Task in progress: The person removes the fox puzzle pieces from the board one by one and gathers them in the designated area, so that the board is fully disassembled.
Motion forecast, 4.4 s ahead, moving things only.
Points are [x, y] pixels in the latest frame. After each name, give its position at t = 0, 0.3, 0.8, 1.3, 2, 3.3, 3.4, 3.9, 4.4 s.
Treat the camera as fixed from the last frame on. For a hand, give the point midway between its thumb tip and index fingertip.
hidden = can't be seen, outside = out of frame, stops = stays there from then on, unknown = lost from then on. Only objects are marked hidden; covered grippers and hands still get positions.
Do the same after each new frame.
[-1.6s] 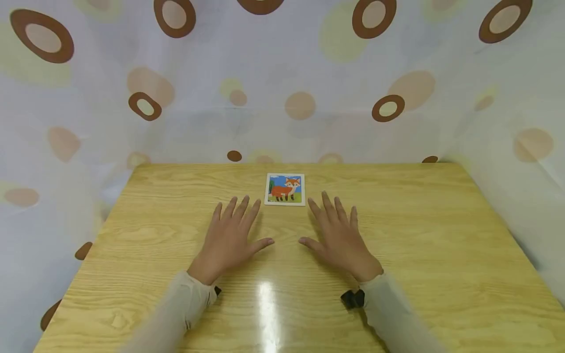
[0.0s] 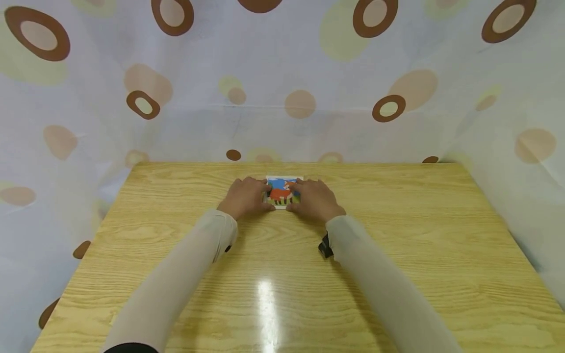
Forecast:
white square puzzle board: [284, 192] [285, 199] [286, 212] [285, 229] [284, 243] [277, 243] stops
left hand: [281, 198] [281, 206] [282, 218] [280, 236] [278, 256] [286, 250] stops
right hand: [293, 196] [294, 203] [295, 216] [297, 234] [297, 247] [299, 253] stops

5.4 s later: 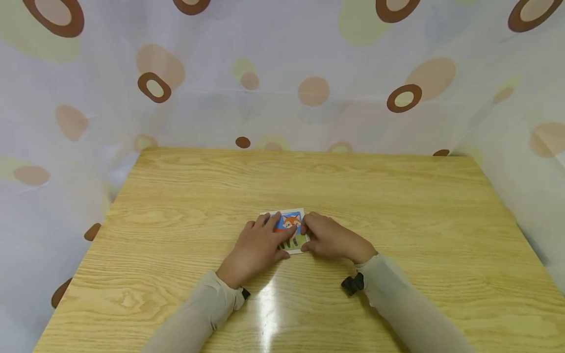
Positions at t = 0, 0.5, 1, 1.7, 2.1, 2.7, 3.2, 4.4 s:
blue puzzle piece with green treetop: [277, 221] [277, 221] [272, 223] [271, 223] [275, 213] [300, 191] stops
left hand: [300, 239] [287, 231] [275, 234] [274, 235] [275, 237] [273, 239] [273, 238] [280, 242]
right hand: [308, 239] [301, 234] [277, 222] [277, 218] [282, 208] [305, 187] [306, 188] [291, 224]

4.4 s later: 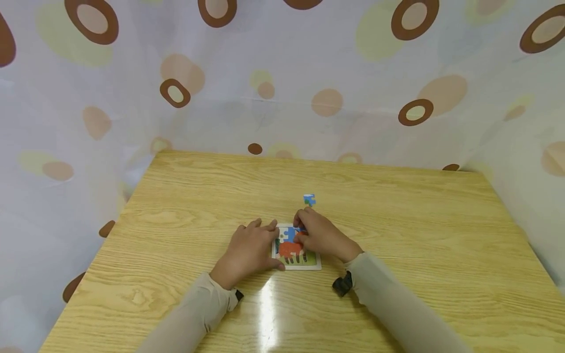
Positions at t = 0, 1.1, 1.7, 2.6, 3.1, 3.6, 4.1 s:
blue puzzle piece with orange tab: [294, 233] [293, 235] [332, 200] stops
left hand: [289, 247] [289, 248] [289, 248] [289, 248] [289, 248] [303, 250] [304, 254]
right hand: [301, 230] [298, 233] [337, 197] [334, 196] [323, 215] [314, 233] [315, 229]

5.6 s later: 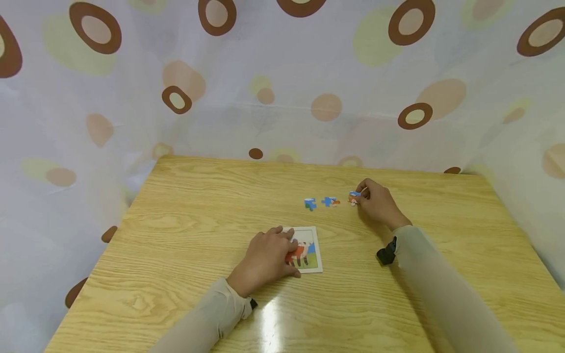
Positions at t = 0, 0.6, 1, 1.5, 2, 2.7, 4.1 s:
green and orange puzzle piece: [283, 251] [283, 251] [283, 251] [283, 251] [281, 253] [283, 252] [316, 216]
left hand: [305, 258] [305, 259] [304, 258] [286, 248] [283, 250] [284, 250] [282, 254]
right hand: [359, 195] [351, 199] [350, 198] [292, 242] [289, 247] [290, 246] [319, 216]

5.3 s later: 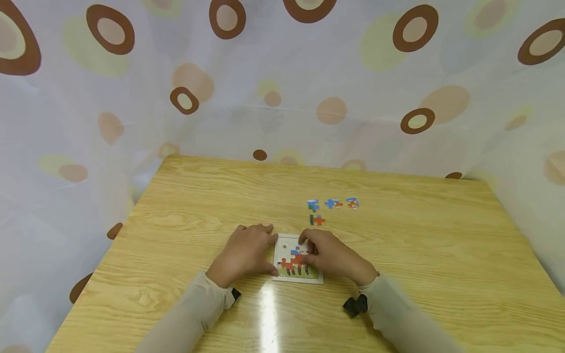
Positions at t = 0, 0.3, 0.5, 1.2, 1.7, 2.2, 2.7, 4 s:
orange fox body puzzle piece: [298, 257] [299, 257] [299, 256] [300, 257] [299, 256] [306, 253] [347, 222] [339, 219]
left hand: [285, 252] [295, 258] [302, 280] [306, 286] stops
right hand: [305, 249] [309, 252] [310, 255] [307, 255] [308, 252] [318, 245] [354, 216] [346, 218]

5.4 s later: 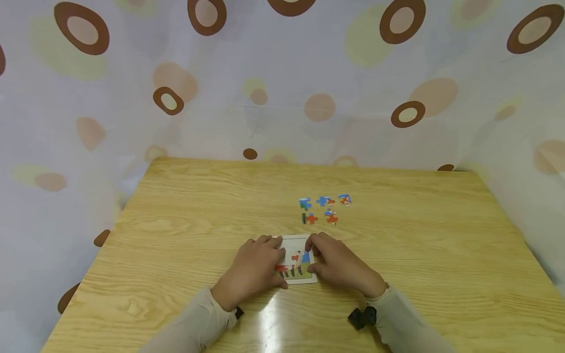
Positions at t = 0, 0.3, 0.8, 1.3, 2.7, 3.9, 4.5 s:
blue and white fox chest puzzle piece: [303, 258] [302, 258] [307, 249] [347, 217] stops
left hand: [290, 270] [291, 268] [291, 268] [288, 273] [294, 258] [279, 257] [279, 258]
right hand: [313, 257] [312, 254] [315, 248] [352, 211] [313, 235] [285, 264] [290, 253]

